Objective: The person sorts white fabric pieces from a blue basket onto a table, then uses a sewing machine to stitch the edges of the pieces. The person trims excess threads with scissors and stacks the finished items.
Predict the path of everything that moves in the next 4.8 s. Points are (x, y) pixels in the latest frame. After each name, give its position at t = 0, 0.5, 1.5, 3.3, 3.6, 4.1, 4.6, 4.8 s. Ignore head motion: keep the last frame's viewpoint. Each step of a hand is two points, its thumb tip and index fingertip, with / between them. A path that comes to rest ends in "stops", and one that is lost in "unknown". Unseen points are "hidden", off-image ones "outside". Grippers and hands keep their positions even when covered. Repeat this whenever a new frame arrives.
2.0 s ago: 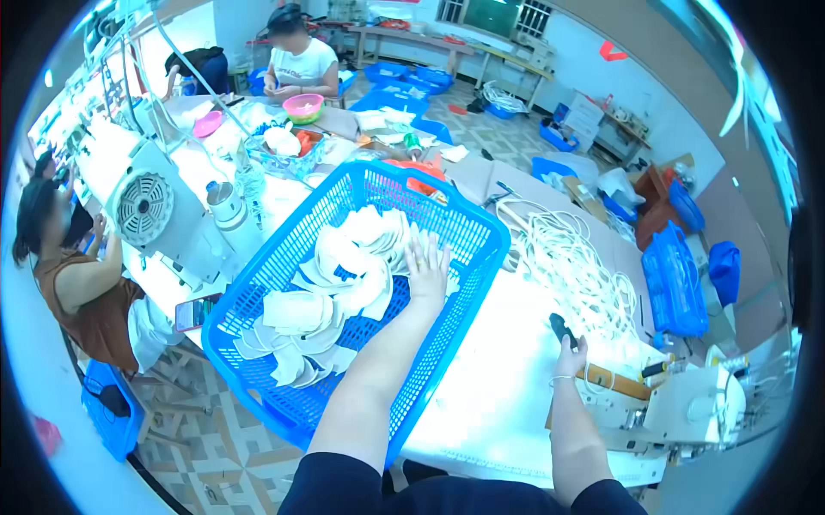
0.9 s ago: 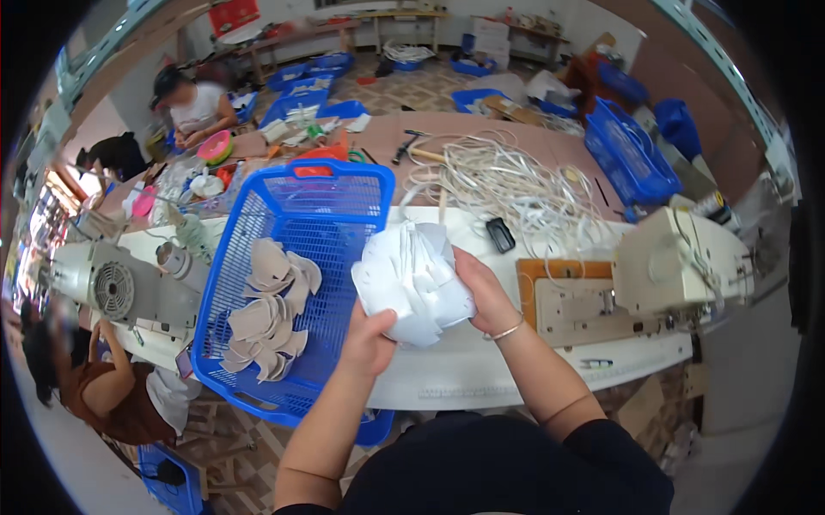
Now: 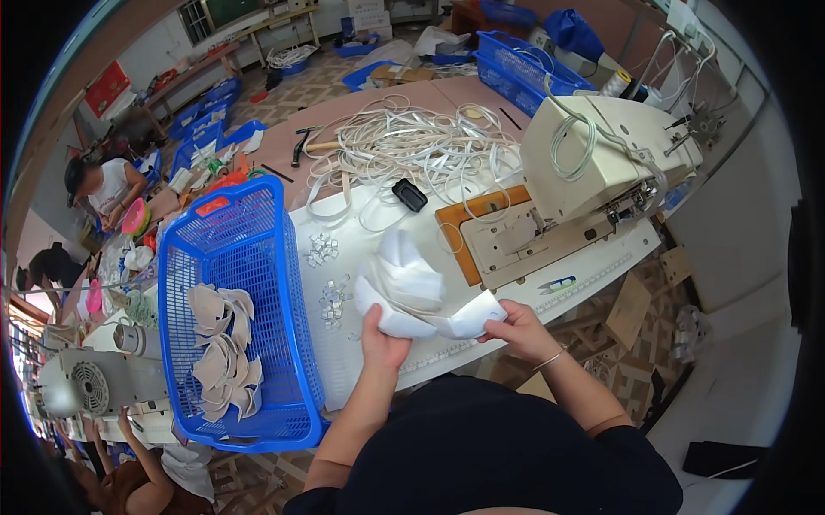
thick stack of white and beige fabric pieces: (415, 294) (412, 284) (424, 293) (438, 269) (428, 268) stops
small bunch of beige fabric pieces: (208, 306) (208, 306) (208, 306) (216, 291) (177, 273) (297, 269) (343, 280) (376, 303)
single beige fabric piece: hidden hidden hidden hidden hidden (325, 281) (427, 282) (429, 290)
left hand: (375, 306)/(384, 286) (373, 311)/(398, 271) (394, 303)/(412, 281) (221, 297)/(211, 306) (187, 283)/(185, 286) (309, 301)/(302, 281) (346, 317)/(335, 299) (354, 316)/(345, 302)
right hand: (486, 325)/(478, 317) (453, 298)/(449, 281) (438, 286)/(445, 257) (471, 283)/(471, 255) (432, 277)/(428, 255) (329, 276)/(324, 269) (428, 279)/(422, 256) (432, 289)/(430, 260)

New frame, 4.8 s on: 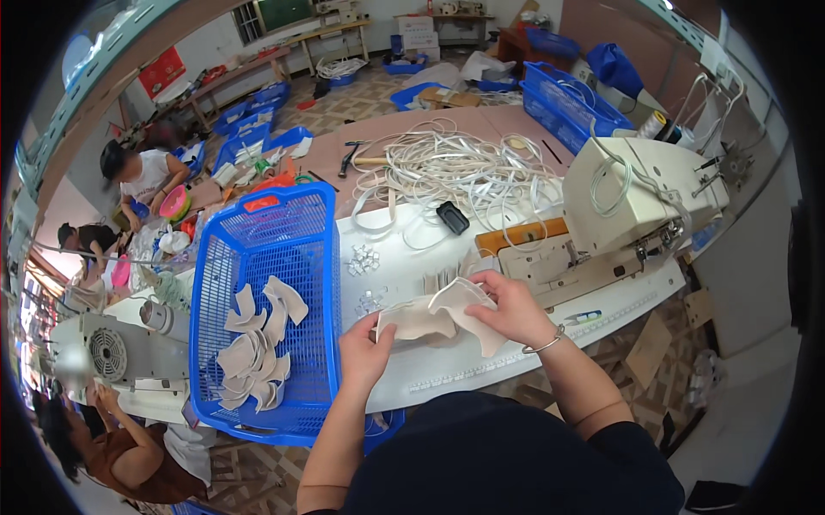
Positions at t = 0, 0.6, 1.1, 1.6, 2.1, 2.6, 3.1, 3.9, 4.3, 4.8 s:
small bunch of beige fabric pieces: (415, 319) (426, 368) (444, 365) (503, 357) (506, 354) (546, 331) (522, 373) (463, 368) (438, 362) (438, 362)
single beige fabric piece: (469, 312) (511, 352) (511, 342) stops
single beige fabric piece: (427, 332) (427, 332) (427, 332) (427, 332) (434, 316) hidden hidden hidden hidden hidden
left hand: (392, 329)/(385, 315) (406, 359)/(402, 349) (429, 356)/(423, 346) (438, 358)/(430, 354) (448, 332)/(427, 309) (448, 328)/(426, 303) (451, 350)/(435, 330) (450, 367)/(434, 351) (291, 301)/(272, 295) (281, 309)/(274, 300)
right hand: (470, 312)/(470, 284) (514, 356)/(520, 347) (471, 367)/(468, 356) (517, 364)/(514, 353) (518, 358)/(516, 346) (558, 335)/(558, 333) (540, 372)/(539, 360) (485, 376)/(491, 367) (471, 360)/(476, 336) (465, 358)/(464, 340)

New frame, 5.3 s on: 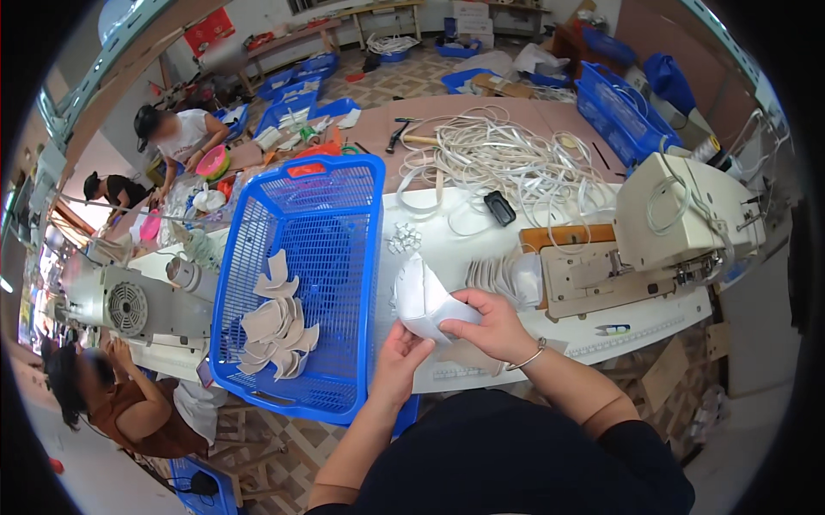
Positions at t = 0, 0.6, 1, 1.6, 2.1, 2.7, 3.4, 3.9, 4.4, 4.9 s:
small bunch of curved fabric pieces: (428, 301) (460, 306) (470, 313) (407, 382) (415, 387) (429, 385) (424, 382) (448, 377) (418, 387) (428, 417)
few white-backed beige fabric pieces: (276, 277) (276, 277) (276, 277) (276, 277) (276, 277) (276, 277) (276, 277) (276, 277) (276, 277) (285, 256)
single beige fabric piece: (544, 345) (544, 345) (541, 344) (535, 343) (528, 341) (535, 344) (537, 344) (465, 376) hidden hidden
left hand: (432, 343)/(421, 309) (475, 326)/(468, 302) (470, 318)/(477, 298) (410, 382)/(411, 376) (415, 385)/(417, 383) (431, 383)/(441, 371) (426, 383)/(426, 378) (438, 363)/(460, 363) (433, 382)/(440, 374) (435, 395)/(437, 387)
right hand: (445, 328)/(443, 307) (487, 342)/(479, 321) (505, 330)/(501, 307) (557, 337)/(557, 330) (533, 343)/(540, 328) (472, 373)/(466, 369) (562, 340)/(577, 325) (490, 356)/(486, 348) (337, 275)/(334, 264) (304, 262)/(302, 264)

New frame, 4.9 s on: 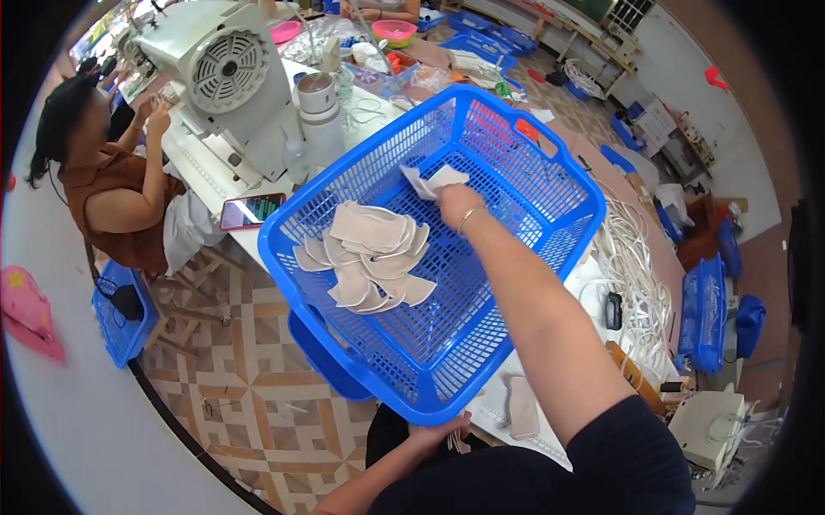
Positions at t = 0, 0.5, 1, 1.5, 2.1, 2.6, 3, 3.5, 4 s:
small bunch of curved fabric pieces: (458, 440) (533, 411) (557, 411) (495, 404) (483, 383) stops
few white-backed beige fabric pieces: (433, 182) (623, 317) (611, 402) (587, 409) (547, 403) (549, 402) (550, 406) (558, 423) (532, 407)
left hand: (467, 420)/(466, 410) (519, 411)/(520, 388) (538, 402)/(537, 387) (481, 394)/(475, 384) (463, 375)/(457, 341) (468, 388)/(472, 356) (530, 410)/(537, 390) (529, 377)/(554, 399) (530, 392)/(534, 386)
right hand: (445, 204)/(437, 201) (607, 355)/(603, 332) (595, 433)/(597, 410) (562, 436)/(570, 422) (541, 435)/(548, 420) (541, 430)/(541, 420) (534, 439)/(538, 426) (570, 417)/(573, 405) (541, 405)/(538, 399)

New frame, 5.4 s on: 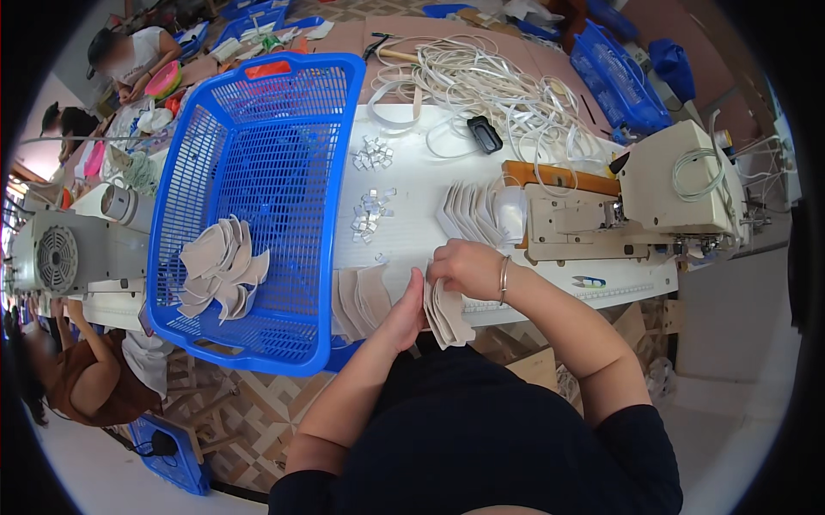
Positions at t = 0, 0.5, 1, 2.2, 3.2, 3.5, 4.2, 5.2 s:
small bunch of beige fabric pieces: (446, 313) (398, 266) (405, 229) hidden hidden hidden hidden hidden
small bunch of curved fabric pieces: (361, 301) (361, 301) (361, 301) (361, 301) (357, 308) (371, 305) (439, 200) hidden
left hand: (415, 267)/(450, 278) (403, 268)/(392, 251) (410, 231)/(397, 217) (189, 288)/(172, 276) (373, 340)/(369, 336) (383, 316)/(358, 307) (441, 214)/(416, 203) (438, 231)/(425, 217)
right hand: (451, 288)/(435, 280) (509, 246)/(520, 230) (495, 225)/(513, 206) (263, 173)/(269, 162) (359, 179)/(360, 174) (392, 322)/(383, 306) (499, 210)/(501, 207) (485, 237)/(491, 217)

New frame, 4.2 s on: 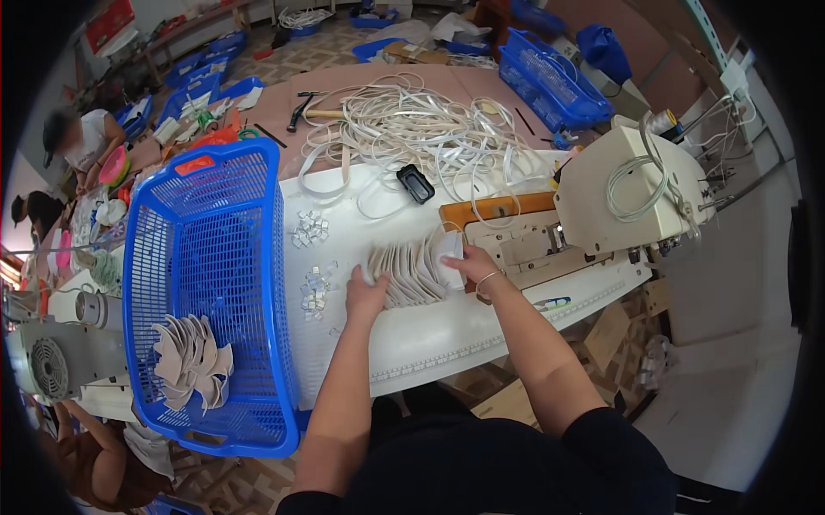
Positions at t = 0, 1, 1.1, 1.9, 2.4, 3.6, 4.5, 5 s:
thick stack of white and beige fabric pieces: (415, 269) (410, 277) (410, 276) (407, 278) (404, 279) (402, 278) (395, 279) (394, 277)
left hand: (386, 276)/(362, 268) (384, 296)/(370, 284) (384, 296)/(370, 284) (383, 298)/(365, 284) (384, 299)/(368, 285) stops
right hand: (443, 259)/(446, 253) (434, 289)/(437, 267) (433, 288)/(436, 265) (443, 285)/(424, 278) (431, 299)/(430, 284) (428, 296)/(422, 290) (414, 291)/(391, 283) (394, 295)/(396, 286)

